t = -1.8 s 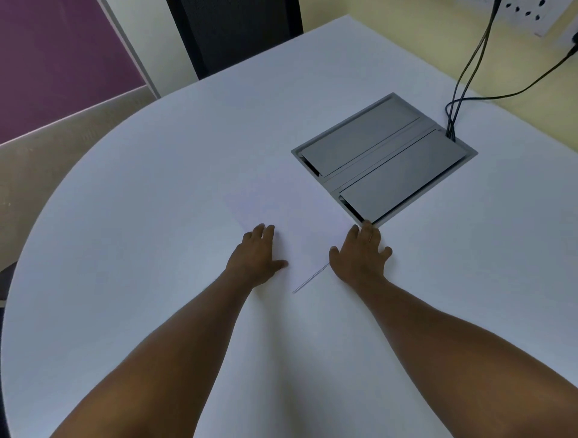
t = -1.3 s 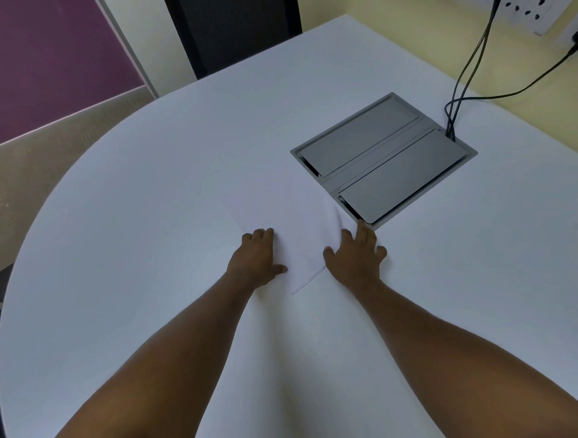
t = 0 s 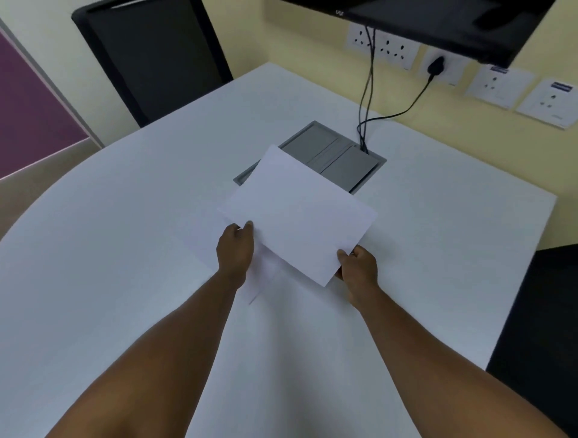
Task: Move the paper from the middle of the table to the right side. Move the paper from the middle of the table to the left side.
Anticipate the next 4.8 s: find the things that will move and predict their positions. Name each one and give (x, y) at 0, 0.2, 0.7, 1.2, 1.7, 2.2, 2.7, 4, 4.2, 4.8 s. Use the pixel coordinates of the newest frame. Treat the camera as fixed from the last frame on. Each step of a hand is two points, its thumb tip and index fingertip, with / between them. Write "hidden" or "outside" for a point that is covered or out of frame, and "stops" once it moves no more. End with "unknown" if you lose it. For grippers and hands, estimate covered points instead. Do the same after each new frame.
white paper sheet: (296, 213) (331, 216) (416, 227) (441, 253) (437, 259) stops
left hand: (248, 222)/(249, 238) (271, 222)/(273, 230) (361, 229)/(361, 237) (392, 252)/(392, 260) (391, 256)/(386, 257) (409, 267)/(400, 246) (410, 271)/(395, 245) (352, 245)/(332, 226) (320, 246)/(300, 228) (239, 265)/(216, 247)
right hand: (340, 253)/(336, 248) (371, 257)/(367, 251) (467, 266)/(466, 267) (498, 291)/(491, 288) (492, 297)/(492, 293) (497, 285)/(498, 281) (476, 267)/(494, 260) (395, 232)/(404, 224) (356, 234)/(366, 222) (267, 252)/(283, 233)

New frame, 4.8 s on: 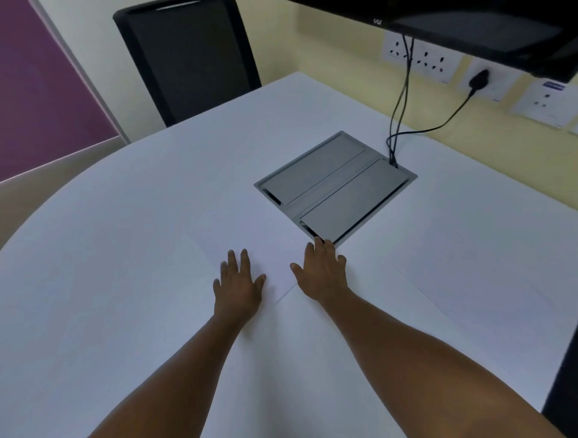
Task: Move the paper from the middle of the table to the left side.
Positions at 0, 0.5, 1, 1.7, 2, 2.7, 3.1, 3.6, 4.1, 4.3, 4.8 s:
white paper sheet: (258, 247) (258, 247) (265, 245) (258, 244) (265, 244) (263, 241) (218, 249) (126, 296) (76, 339) (72, 355) (78, 370)
left hand: (263, 272)/(242, 249) (263, 286)/(247, 259) (262, 286)/(251, 264) (262, 287)/(251, 265) (261, 287)/(250, 265) (225, 258)/(208, 244) (127, 248)/(118, 245) (4, 318)/(8, 323) outside outside outside
right hand: (296, 263)/(314, 244) (293, 271)/(321, 249) (298, 268)/(320, 242) (293, 269)/(301, 239) (296, 247)/(335, 241) (304, 252)/(300, 251) (267, 252)/(271, 258) (192, 276)/(197, 286) (145, 314)/(145, 315) (147, 326)/(149, 329) (155, 332)/(163, 320)

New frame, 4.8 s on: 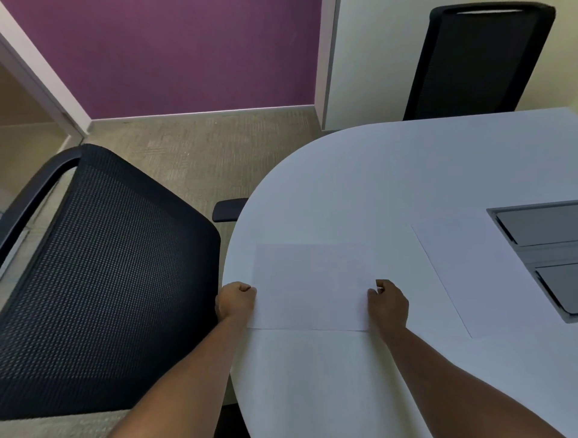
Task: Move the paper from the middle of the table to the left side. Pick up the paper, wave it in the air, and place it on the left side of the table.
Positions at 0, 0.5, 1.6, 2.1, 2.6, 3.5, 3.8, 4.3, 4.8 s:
white paper sheet: (484, 273) (484, 273) (484, 273) (484, 273) (484, 273) (484, 273) (484, 273) (487, 272) (475, 287)
left hand: (252, 291)/(255, 298) (253, 294)/(253, 293) (396, 292)/(393, 280) (370, 296)/(356, 276) (362, 296)/(348, 282) (473, 299)/(458, 268) (480, 312)/(450, 279) (472, 318)/(450, 282) (449, 313)/(434, 286)
right hand: (374, 292)/(376, 285) (372, 296)/(376, 287) (461, 296)/(465, 282) (480, 310)/(484, 297) (477, 310)/(479, 297) (521, 311)/(544, 299) (530, 308)/(558, 298) (541, 293)/(549, 289) (550, 322)/(535, 315)

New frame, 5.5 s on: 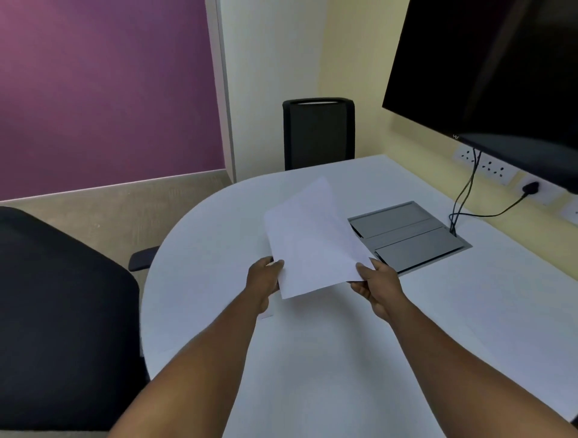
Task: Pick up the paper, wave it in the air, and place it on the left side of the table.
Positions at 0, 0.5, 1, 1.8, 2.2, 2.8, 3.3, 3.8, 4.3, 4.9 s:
white paper sheet: (314, 242) (274, 222) (214, 218) outside outside outside outside outside outside (78, 50)
left hand: (282, 263)/(279, 261) (220, 245)/(224, 233) (118, 258)/(128, 240) outside outside outside outside outside outside (47, 67)/(49, 68)
right hand: (357, 266)/(358, 261) (327, 274)/(319, 255) (296, 242)/(284, 238) outside outside outside outside outside (25, 58)/(30, 59) (97, 52)/(100, 51)

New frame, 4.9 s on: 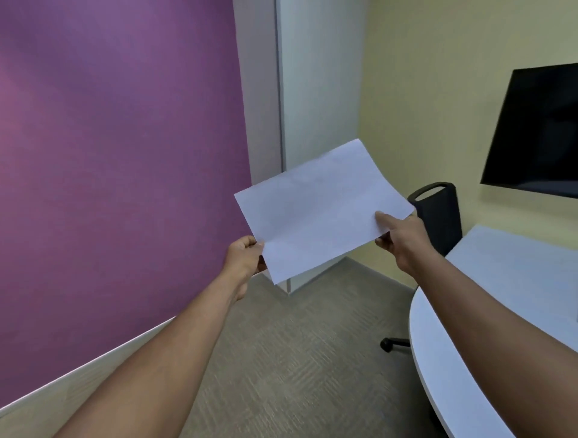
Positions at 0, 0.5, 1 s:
white paper sheet: (323, 211) (341, 192) (395, 191)
left hand: (263, 245)/(270, 246) (295, 202)/(297, 203) (352, 202)/(354, 205)
right hand: (377, 212)/(380, 210) (386, 202)/(391, 202) (433, 205)/(441, 209)

